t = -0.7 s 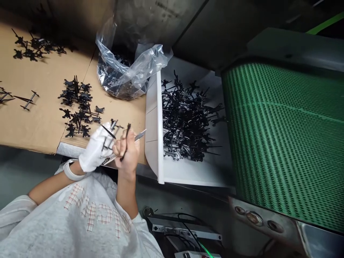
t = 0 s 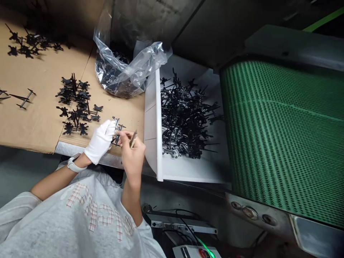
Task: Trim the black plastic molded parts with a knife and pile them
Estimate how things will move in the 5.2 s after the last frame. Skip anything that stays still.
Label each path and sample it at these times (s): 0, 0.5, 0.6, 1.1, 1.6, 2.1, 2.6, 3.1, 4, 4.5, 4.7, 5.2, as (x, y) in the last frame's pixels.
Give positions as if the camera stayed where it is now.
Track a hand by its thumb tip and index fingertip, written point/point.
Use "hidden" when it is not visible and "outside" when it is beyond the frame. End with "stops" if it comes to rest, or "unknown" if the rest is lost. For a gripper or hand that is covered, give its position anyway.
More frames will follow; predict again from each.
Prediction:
utility knife: (131, 143) (139, 148) (142, 150) (135, 154) (119, 151) (113, 142) (96, 133) (96, 138) (116, 132) (121, 139) (123, 142) (128, 149)
black molded sprue: (118, 133) (128, 134) (132, 136) (122, 140) hidden hidden hidden hidden hidden hidden hidden hidden
black molded sprue: (74, 120) (74, 120) (74, 120) (74, 120) (74, 120) (74, 120) (74, 119) (79, 124) (98, 116) (100, 120) (101, 121) (102, 124)
black molded sprue: hidden hidden hidden hidden hidden hidden hidden (49, 119) (62, 120) (44, 99) stops
left hand: (113, 123)/(114, 126) (120, 129)/(118, 135) (121, 128)/(120, 134) (124, 130)/(125, 129) outside (70, 109)/(69, 113) (58, 93)/(59, 108) (45, 115)/(56, 115) (60, 125)/(59, 126) (53, 103)/(20, 86) (46, 116)/(6, 92) (88, 112)/(90, 119)
right hand: (122, 132)/(117, 136) (140, 129)/(133, 136) (140, 130)/(134, 136) (129, 135)/(122, 139) (107, 139)/(106, 133) (101, 134)/(101, 130) (81, 129)/(84, 121) (85, 124)/(91, 127) (108, 116)/(114, 123) unknown

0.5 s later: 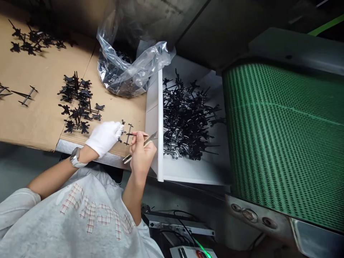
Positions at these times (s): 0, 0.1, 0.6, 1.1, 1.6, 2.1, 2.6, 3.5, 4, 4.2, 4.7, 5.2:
utility knife: (140, 148) (143, 150) (135, 153) (120, 151) (114, 142) (97, 132) (97, 137) (117, 131) (121, 138) (123, 141) (128, 149) (132, 146)
black molded sprue: (129, 134) (133, 136) (123, 139) hidden hidden hidden hidden hidden hidden hidden hidden hidden
black molded sprue: (75, 119) (75, 119) (75, 119) (75, 119) (75, 119) (75, 118) (80, 122) (99, 115) (101, 119) (102, 120) (103, 123) (116, 135)
black molded sprue: hidden hidden hidden hidden hidden hidden (51, 116) (63, 118) (46, 97) stops
left hand: (121, 129)/(119, 135) (121, 128)/(120, 133) (125, 129)/(126, 129) outside (71, 108)/(70, 111) (60, 91)/(60, 106) (47, 113)/(57, 113) (61, 124)/(60, 125) (54, 101)/(21, 83) (47, 114)/(7, 89) (89, 111)/(90, 118) (103, 118)/(107, 129)
right hand: (141, 129)/(134, 136) (141, 129)/(135, 136) (130, 134)/(123, 139) (108, 138)/(107, 133) (102, 133)/(102, 129) (82, 127)/(85, 119) (86, 123)/(92, 126) (109, 115)/(115, 123) unknown

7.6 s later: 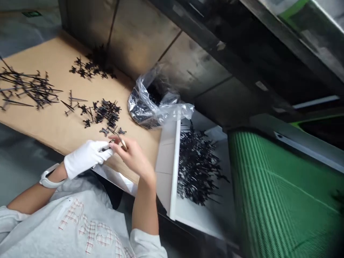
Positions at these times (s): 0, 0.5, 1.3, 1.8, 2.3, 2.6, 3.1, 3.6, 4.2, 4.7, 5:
utility knife: (121, 141) (145, 164) (139, 165) (145, 166) (140, 165) (150, 174) (154, 178) (151, 169) (143, 158) (141, 154) (145, 157)
black molded sprue: (112, 131) (112, 131) (129, 146) (131, 154) (128, 160) (141, 167) (144, 169) (136, 164) (62, 108) hidden hidden
left hand: (111, 151)/(111, 156) (131, 153)/(135, 150) (129, 143)/(126, 142) (121, 142)/(120, 138) (131, 148)/(125, 156) (132, 150)/(129, 155) (128, 137)/(130, 135) (141, 171)/(140, 161) (75, 109)/(71, 112) (57, 91)/(43, 96) (55, 108)/(48, 85)
right hand: (108, 139)/(106, 139) (138, 160)/(134, 161) (135, 154)/(137, 150) (145, 151)/(138, 157) (147, 148)/(134, 159) (157, 158)/(147, 169) (158, 161)/(149, 169) (153, 158)/(145, 169) (141, 149)/(139, 160) (138, 150)/(139, 158) (141, 152)/(141, 159)

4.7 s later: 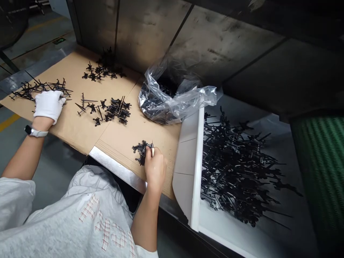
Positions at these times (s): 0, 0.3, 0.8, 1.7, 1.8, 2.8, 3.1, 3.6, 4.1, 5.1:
utility knife: (153, 151) (157, 155) (160, 158) (156, 151) (144, 152) (156, 172) (166, 175) (168, 175) (153, 159) (163, 159)
black molded sprue: (98, 112) (98, 112) (98, 112) (113, 135) (128, 147) (148, 159) (156, 162) (155, 162) (145, 154) hidden
left hand: (71, 96)/(61, 102) (69, 110)/(64, 92) (88, 99)/(80, 99) (106, 114)/(104, 119) (125, 125)/(123, 130) (145, 147)/(131, 153) (144, 145)/(144, 146) (145, 139)/(144, 138) (152, 153)/(144, 151) (67, 102)/(69, 100)
right hand: (149, 147)/(149, 156) (152, 150)/(152, 157) (155, 153)/(153, 158) (152, 144)/(144, 143) (144, 143)/(137, 141) (162, 149)/(155, 162) (170, 153)/(164, 166) (172, 155)/(164, 165) (158, 152)/(149, 159) (158, 150)/(157, 163)

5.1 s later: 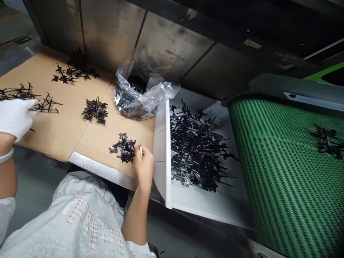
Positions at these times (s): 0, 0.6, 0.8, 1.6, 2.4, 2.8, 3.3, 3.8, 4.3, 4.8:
utility knife: (141, 151) (143, 158) (141, 151) (118, 136) (119, 167) (121, 172) (122, 171) (135, 176) (135, 175) (123, 179)
small black plastic part: hidden (122, 145) (108, 137) (96, 144) (115, 158) (116, 164) (116, 164) (117, 165) (118, 165) (119, 170)
left hand: (35, 108)/(38, 105) (124, 149)/(111, 157) (109, 135)/(104, 145) (99, 143)/(95, 147) (114, 169)/(113, 165) (117, 166)/(112, 177) unknown
right hand: (135, 144)/(136, 155) (132, 150)/(130, 156) (132, 147)/(138, 144) (112, 131)/(112, 128) (119, 169)/(116, 146) (119, 175)/(115, 152) (119, 175)/(115, 154) (123, 180)/(118, 155) (139, 173)/(122, 154) (119, 184)/(119, 157)

